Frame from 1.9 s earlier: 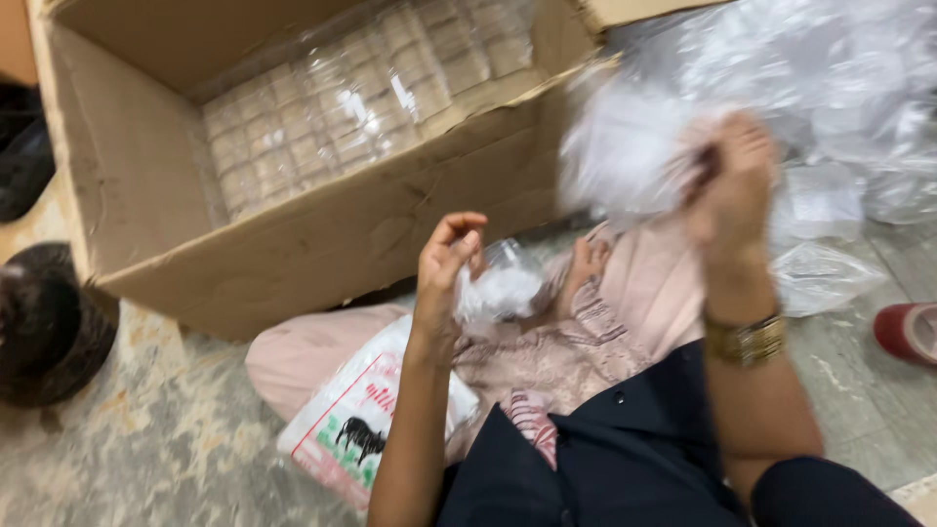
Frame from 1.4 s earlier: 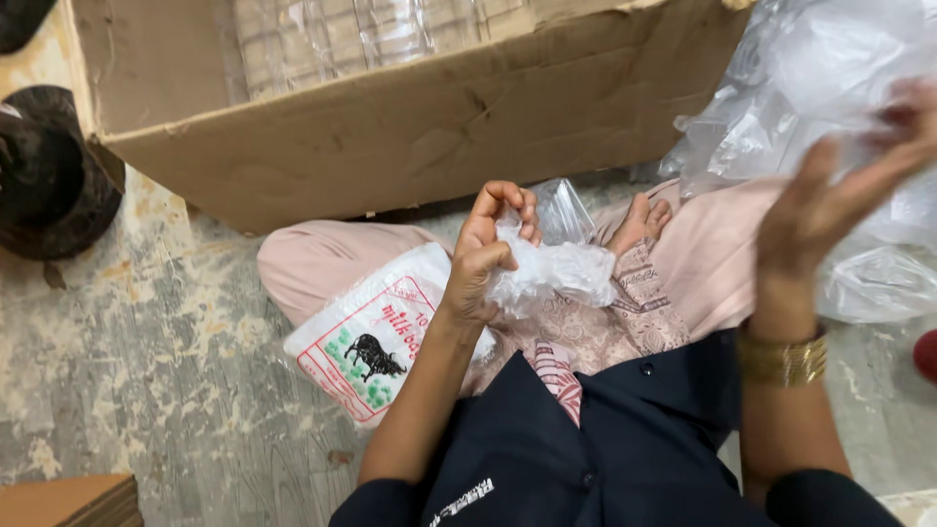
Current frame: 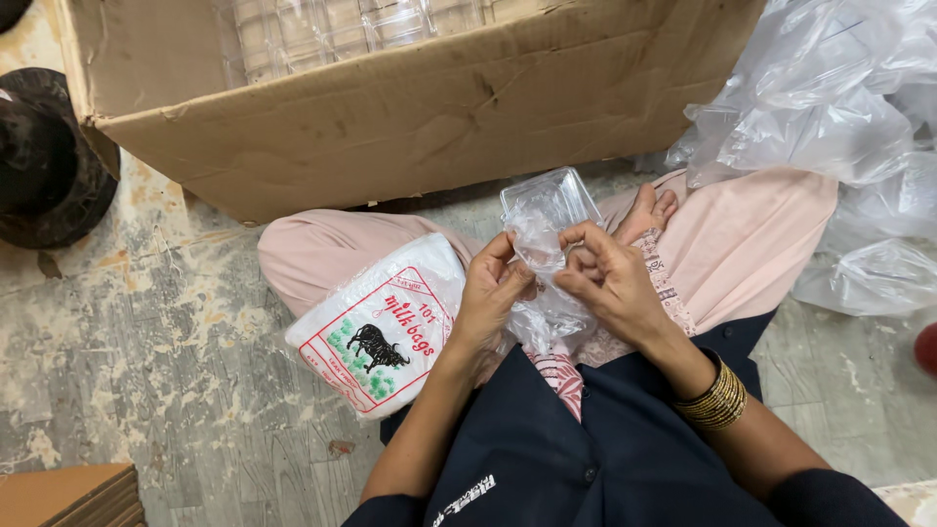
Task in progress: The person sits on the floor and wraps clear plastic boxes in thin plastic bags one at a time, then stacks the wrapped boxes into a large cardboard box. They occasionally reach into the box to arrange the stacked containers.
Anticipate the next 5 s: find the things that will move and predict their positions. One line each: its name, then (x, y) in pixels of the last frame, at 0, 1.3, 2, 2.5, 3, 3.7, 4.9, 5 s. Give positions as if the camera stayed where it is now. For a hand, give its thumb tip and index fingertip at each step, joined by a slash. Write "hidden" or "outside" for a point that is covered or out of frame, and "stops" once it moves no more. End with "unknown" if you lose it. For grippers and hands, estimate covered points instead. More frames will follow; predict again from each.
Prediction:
bunch of thin plastic bags: (542, 293) (536, 317) (488, 329) (502, 335) (522, 316) (518, 312) (520, 325) (523, 323)
clear plastic box: (550, 208) (550, 208) (550, 208) (550, 208) (550, 208) (544, 231) (547, 250) (549, 246)
thin clear plastic bag: hidden (548, 302) (521, 303) (537, 287) (556, 261) (537, 255) (546, 263) (548, 252)
left hand: (534, 258)/(540, 239) (533, 258)/(518, 267) (499, 240)/(514, 236) (524, 255)/(530, 255) (536, 239)/(531, 199) (521, 188)/(524, 199) (527, 203)/(539, 195) (535, 208)/(545, 196)
right hand: (556, 273)/(560, 255) (555, 269)/(556, 261) (542, 369)/(541, 340) (558, 264)/(557, 255) (594, 258)/(601, 223) (582, 240)/(570, 204) (575, 227)/(559, 198) (579, 239)/(567, 217)

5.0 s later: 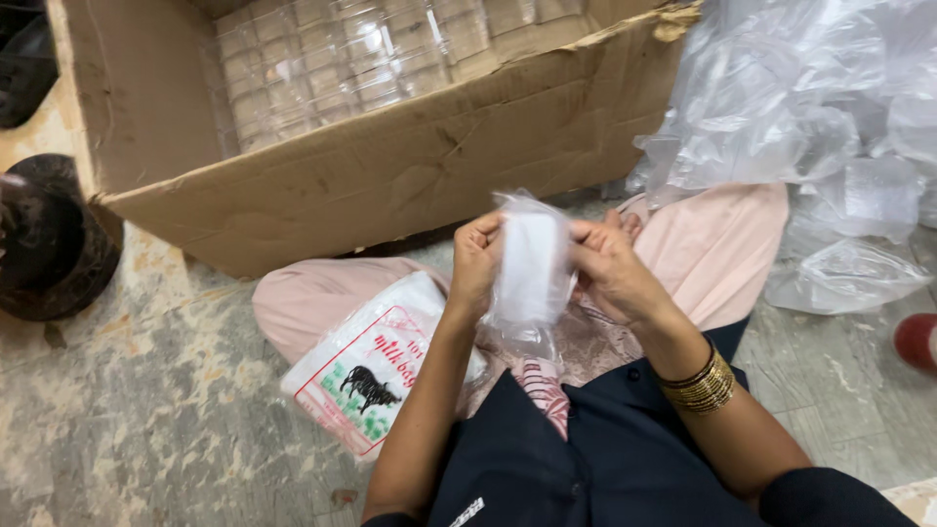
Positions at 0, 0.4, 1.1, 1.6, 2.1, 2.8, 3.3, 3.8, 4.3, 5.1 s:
bunch of thin plastic bags: (515, 337) (519, 299) (515, 284) (501, 271) (528, 259) (522, 272) (519, 275) (515, 273) (460, 256) (439, 339)
clear plastic box: (530, 263) (787, 34) hidden hidden hidden hidden hidden hidden hidden hidden
thin clear plastic bag: (530, 269) (790, 42) hidden hidden hidden hidden hidden hidden hidden hidden
left hand: (514, 233)/(522, 222) (491, 258)/(499, 214) (476, 270)/(462, 199) (491, 261)/(489, 209) (501, 240)/(498, 218) (499, 235)/(504, 223) (501, 231)/(503, 228) (469, 220)/(499, 227) (425, 223)/(442, 244) (408, 297)/(445, 317)
right hand: (554, 254)/(542, 236) (848, 64)/(842, 78) (514, 261)/(519, 254) (518, 254)/(523, 229) (570, 195)/(557, 201) (532, 225)/(530, 230) (530, 243)/(529, 240) (537, 233)/(531, 238) (637, 155)/(628, 163) (660, 179)/(652, 181)

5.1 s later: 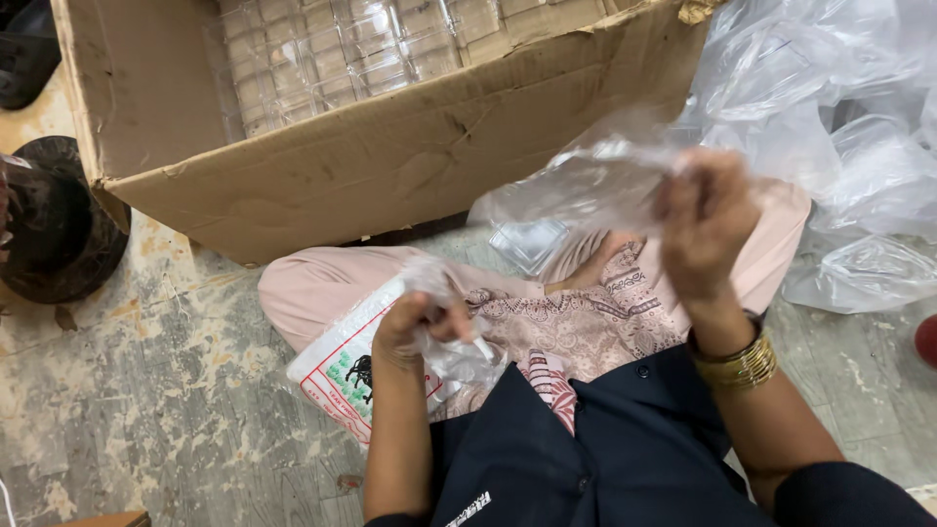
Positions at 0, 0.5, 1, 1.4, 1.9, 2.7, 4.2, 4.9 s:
bunch of thin plastic bags: (451, 329) (489, 286) (498, 292) (497, 291) (502, 324) (498, 281) (514, 277) (519, 271)
clear plastic box: (530, 237) (530, 237) (530, 237) (530, 237) (530, 237) (544, 237) (734, 130) hidden
thin clear plastic bag: (586, 187) (521, 286) (524, 285) (523, 276) (550, 246) (536, 248) (744, 131) hidden
left hand: (420, 286)/(456, 307) (511, 231)/(522, 223) (514, 232)/(520, 230) (515, 240)/(522, 240) (530, 237)/(522, 207) (511, 221)/(516, 201) (503, 214)/(511, 204) (523, 215)/(532, 212)
right hand: (683, 169)/(675, 171) (513, 374)/(510, 354) (539, 238)/(539, 238) (549, 238)/(548, 231) (594, 224)/(589, 190) (569, 201)/(550, 189) (712, 127)/(736, 95) (524, 261)/(548, 176)

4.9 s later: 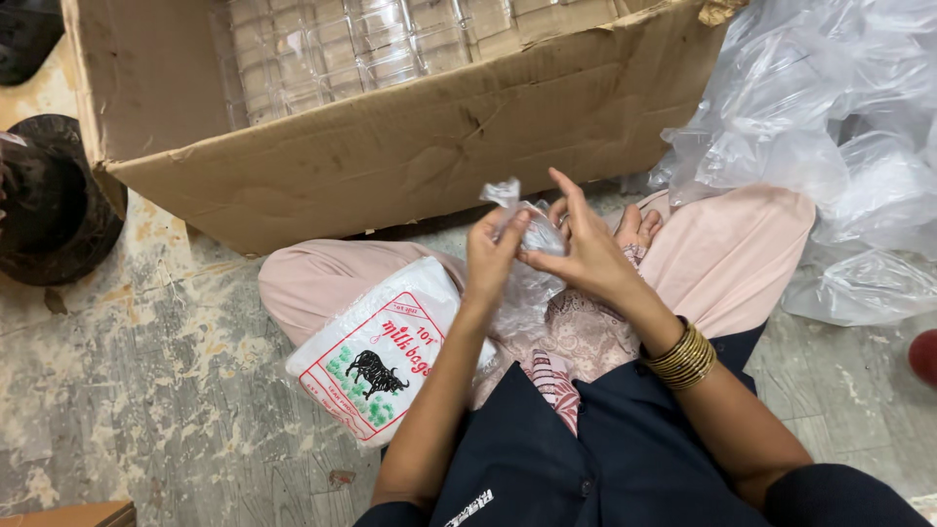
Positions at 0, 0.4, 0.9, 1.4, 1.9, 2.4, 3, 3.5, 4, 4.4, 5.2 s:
bunch of thin plastic bags: (524, 271) (533, 266) (495, 278) (494, 284) (510, 290) (502, 299) (490, 285) (491, 239) (510, 255) (497, 247) (509, 240)
thin clear plastic bag: hidden hidden (539, 238) (523, 248) (532, 283) (537, 256) (549, 248) (532, 240) (539, 249) (528, 240) (508, 237)
left hand: (530, 214)/(539, 212) (520, 216)/(526, 197) (481, 202)/(488, 220) (499, 208)/(525, 202) (528, 228)/(525, 229) (519, 234)/(528, 233) (530, 234)/(519, 201) (509, 219)/(511, 207) (516, 236)/(520, 220) (509, 210)/(514, 196) (526, 205)/(533, 210)
right hand: (530, 261)/(557, 176) (565, 203)/(564, 220) (567, 203)/(561, 204) (537, 313)/(521, 305) (535, 249)/(535, 219) (568, 206)/(562, 208) (582, 232)/(574, 217) (579, 217)/(569, 206) (579, 236)/(556, 185) (562, 206)/(543, 173) (559, 210)/(556, 213)

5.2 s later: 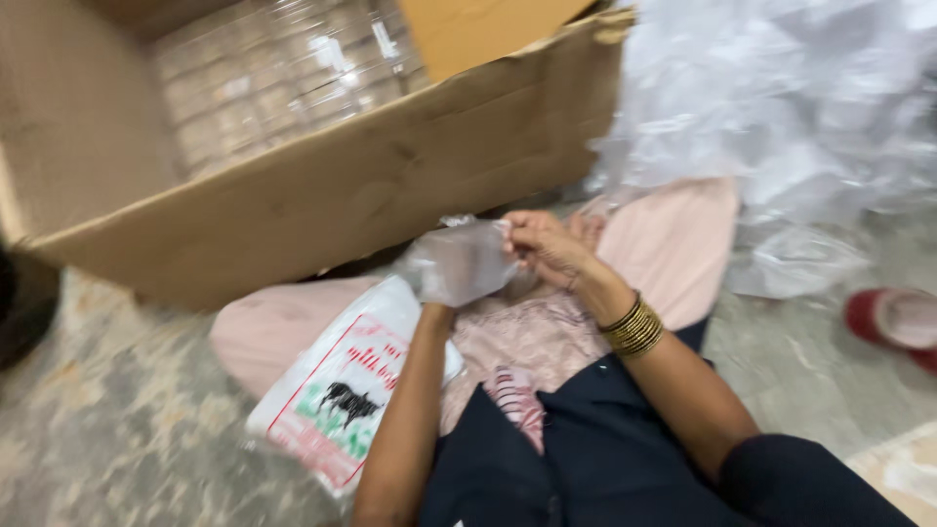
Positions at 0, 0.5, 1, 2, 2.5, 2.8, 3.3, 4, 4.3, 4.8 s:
bunch of thin plastic bags: (461, 267) (467, 261) (503, 272) (484, 269) (477, 262) (477, 263) (475, 267) (501, 266) (485, 264) (474, 271)
clear plastic box: (471, 261) (786, 16) hidden hidden hidden hidden hidden hidden hidden hidden
thin clear plastic bag: (461, 263) (794, 18) hidden hidden hidden hidden hidden hidden hidden hidden
left hand: (474, 230)/(482, 233) (454, 235)/(479, 224) (488, 250)/(509, 253) (458, 233)/(457, 253) (470, 243)/(466, 241) (468, 236)/(462, 244) (463, 238)/(465, 246) (483, 262)/(482, 251) (469, 270)/(460, 244) (465, 259)/(456, 247)
right hand: (504, 232)/(503, 235) (817, 15)/(821, 22) (489, 224)/(480, 219) (485, 237)/(487, 229) (489, 238)/(484, 235) (488, 237)/(487, 239) (482, 237)/(477, 230) (520, 241)/(508, 221) (514, 258)/(509, 245) (500, 267)/(497, 253)

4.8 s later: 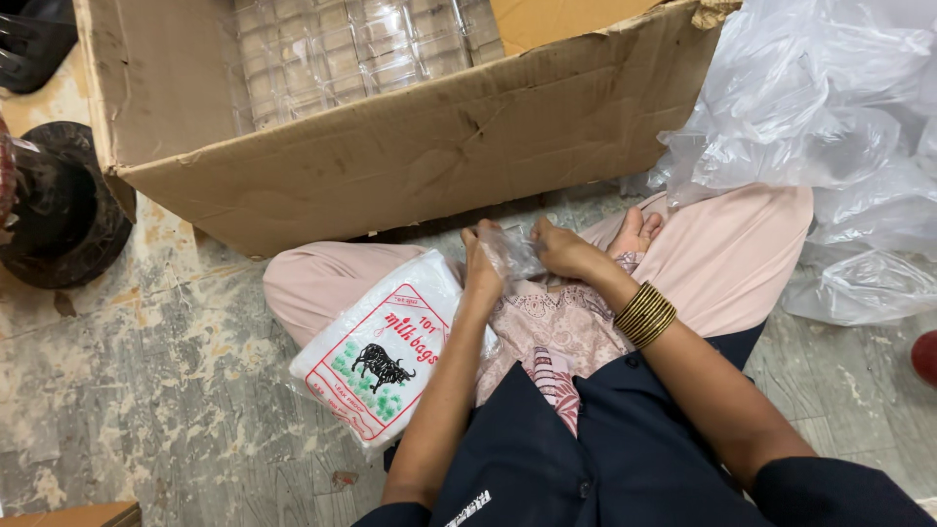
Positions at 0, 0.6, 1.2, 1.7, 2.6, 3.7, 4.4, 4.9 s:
bunch of thin plastic bags: (512, 252) (493, 245) (493, 258) (474, 255) outside hidden hidden hidden
clear plastic box: (518, 252) (508, 250) (510, 255) (496, 249) outside hidden hidden hidden
pile of bag-wrapped plastic boxes: (817, 124) (817, 124) (817, 124) (817, 124) (817, 124) (757, 51) outside outside
left hand: (506, 239)/(499, 226) (490, 221)/(503, 214) (497, 221)/(502, 216) (494, 220)/(499, 218) (476, 185)/(440, 142) (693, 162)/(684, 165) (738, 98)/(686, 70) (606, 233)/(607, 215)
right hand: (538, 252)/(538, 237) (540, 224)/(526, 207) (541, 232)/(522, 221) (530, 237)/(532, 237) outside (804, 227)/(903, 200) (782, 19)/outside (624, 137)/(616, 73)

